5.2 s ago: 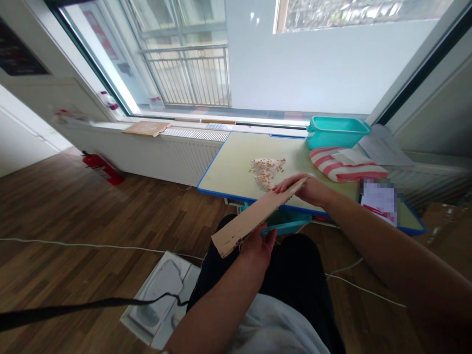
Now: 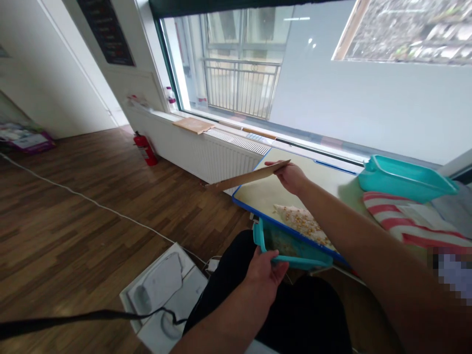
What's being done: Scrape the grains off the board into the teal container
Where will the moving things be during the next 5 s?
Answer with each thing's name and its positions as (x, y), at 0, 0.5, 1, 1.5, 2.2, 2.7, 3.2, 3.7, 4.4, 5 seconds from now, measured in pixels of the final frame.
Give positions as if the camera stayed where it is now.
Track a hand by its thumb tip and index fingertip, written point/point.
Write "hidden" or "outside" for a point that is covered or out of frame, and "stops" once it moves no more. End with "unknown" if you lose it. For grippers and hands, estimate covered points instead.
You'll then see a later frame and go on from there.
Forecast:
brown cardboard piece: (249, 177) (257, 187) (272, 198) (295, 214) (309, 225) (318, 233) (332, 242) (336, 246) (343, 182) (338, 194)
teal plastic container: (291, 247) (297, 253) (301, 254) (307, 260) (317, 266) (325, 272) (344, 283) (346, 285) (333, 274) (326, 268)
pile of grains: (303, 222) (303, 222) (303, 222) (303, 222) (323, 231) (332, 236) (346, 246) (354, 250) (336, 232) (336, 232)
left hand: (278, 250)/(269, 242) (282, 257)/(273, 248) (283, 256)/(275, 247) (289, 262)/(281, 250) (298, 266)/(289, 253) (302, 267)/(292, 253) (319, 276)/(310, 263) (321, 278)/(314, 265) (312, 274)/(303, 264) (307, 269)/(297, 257)
right hand: (275, 172)/(273, 167) (277, 175)/(281, 178) (293, 177)/(297, 181) (325, 190)/(326, 194) (343, 195)/(344, 202) (350, 197)/(355, 206) (364, 208)/(369, 216) (369, 207)/(374, 216) (387, 198)/(394, 194) (373, 214)/(369, 209)

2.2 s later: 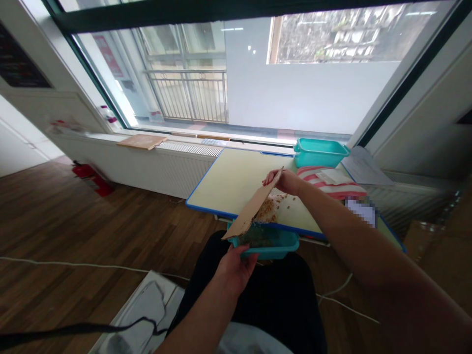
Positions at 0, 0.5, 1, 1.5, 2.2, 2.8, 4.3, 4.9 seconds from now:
brown cardboard piece: (252, 207) (260, 212) (271, 216) (272, 218) (272, 165) (274, 176) (274, 198) (274, 201)
teal plastic container: (264, 240) (270, 242) (284, 246) (286, 246) (277, 242) (272, 239) (272, 244) (272, 244)
pile of grains: (268, 209) (275, 211) (286, 216) (291, 217) (277, 207) (277, 207) (279, 214) (277, 216)
left hand: (249, 246)/(242, 238) (252, 245)/(245, 237) (265, 248)/(260, 239) (267, 248)/(263, 240) (262, 248)/(255, 242) (257, 245)/(251, 238) (257, 252)/(252, 241) (259, 251)/(253, 242)
right hand: (270, 176)/(273, 181) (275, 175)/(280, 182) (286, 181)/(290, 186) (288, 180)/(292, 186) (300, 169)/(303, 165) (298, 184)/(296, 181) (304, 209)/(301, 206) (303, 213)/(302, 209)

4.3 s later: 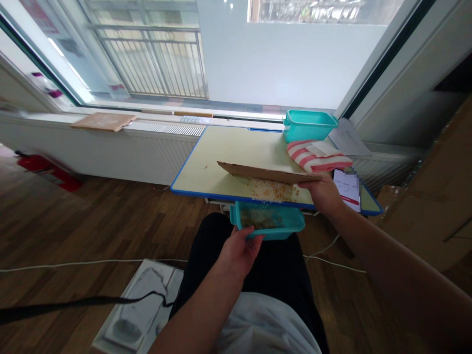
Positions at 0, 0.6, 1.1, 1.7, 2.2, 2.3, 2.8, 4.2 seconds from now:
brown cardboard piece: (267, 174) (267, 177) (312, 170) (328, 193) (309, 192) (305, 192) (294, 193) (224, 139)
pile of grains: (273, 190) (272, 192) (272, 191) (272, 191) (272, 191) (272, 191) (267, 190) (263, 189)
right hand: (298, 182)/(294, 180) (297, 186)/(296, 182) (340, 195)/(343, 188) (337, 222)/(343, 236) (314, 227)/(316, 218) (311, 226)/(312, 216) (299, 227)/(300, 214) (243, 145)/(241, 141)

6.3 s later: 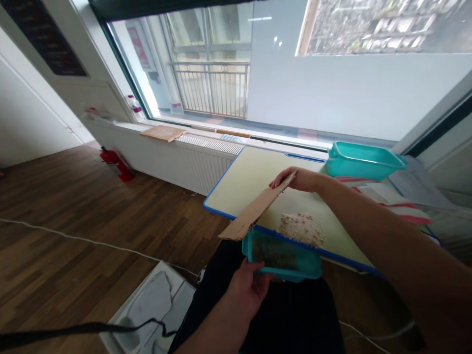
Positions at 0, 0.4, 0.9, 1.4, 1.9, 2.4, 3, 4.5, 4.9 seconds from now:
brown cardboard piece: (257, 208) (283, 225) (301, 237) (315, 246) (316, 242) (322, 224) (329, 205) (306, 207) (318, 240)
teal plastic container: (282, 257) (301, 267) (318, 273) (327, 278) (327, 281) (308, 270) (315, 277) (311, 271) (311, 274)
pile of grains: (300, 228) (311, 231) (328, 239) (327, 239) (325, 240) (324, 240) (324, 240) (324, 240) hidden
left hand: (263, 263)/(257, 253) (276, 267)/(271, 257) (284, 267)/(284, 260) (291, 274)/(288, 263) (297, 283)/(291, 268) (289, 276)/(280, 262) (293, 283)/(285, 267) (291, 275)/(283, 261) (288, 273)/(279, 254)
right hand: (280, 189)/(277, 186) (311, 198)/(306, 199) (328, 210)/(324, 207) (344, 216)/(339, 215) (349, 212)/(344, 212) unknown

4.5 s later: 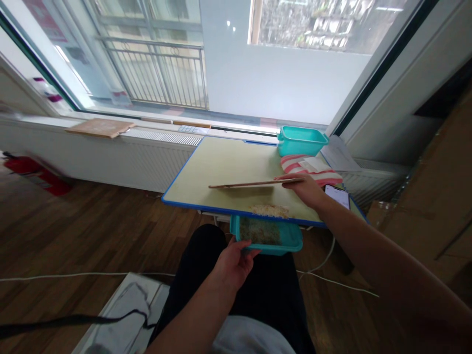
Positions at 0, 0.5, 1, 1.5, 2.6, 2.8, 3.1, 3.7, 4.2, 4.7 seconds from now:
brown cardboard piece: (258, 184) (268, 208) (276, 221) (278, 217) (298, 208) (291, 211) (285, 218) (272, 189) (274, 222) (282, 224)
teal plastic container: (266, 234) (266, 237) (282, 242) (279, 243) (266, 239) (262, 237) stops
pile of grains: (271, 210) hidden hidden hidden (279, 212) (273, 212) (263, 210) (261, 207) (252, 234) (254, 235)
right hand: (283, 186)/(279, 181) (291, 191)/(289, 189) (303, 197)/(300, 196) (305, 192)/(303, 193) (315, 241)/(316, 232) (310, 247)/(309, 236) (303, 256)/(301, 246) (299, 214)/(290, 200) (308, 236)/(299, 230) (318, 237)/(309, 229)

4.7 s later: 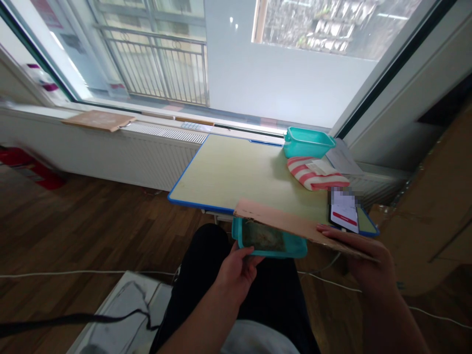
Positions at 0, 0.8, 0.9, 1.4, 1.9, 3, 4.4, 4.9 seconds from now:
brown cardboard piece: (295, 227) (289, 199) (289, 205) (303, 223) (308, 223) (338, 230) (281, 175) (281, 175)
teal plastic container: (268, 238) (268, 236) (268, 236) (268, 237) (267, 235) (273, 236) (264, 280) (363, 157)
pile of grains: (263, 237) (262, 235) (262, 235) (263, 237) (262, 235) (268, 236) (258, 282) (328, 169)
left hand: (253, 248)/(248, 236) (253, 248)/(247, 237) (252, 248)/(246, 237) (252, 245)/(247, 234) (252, 244)/(246, 233) (258, 246)/(250, 235) (244, 300)/(232, 277) (328, 204)/(308, 176)
right hand: (334, 241)/(323, 233) (318, 213)/(312, 206) (321, 218)/(313, 213) (336, 232)/(330, 228) (344, 228)/(336, 228) (370, 243)/(362, 238) (307, 297)/(307, 272) (432, 178)/(442, 149)

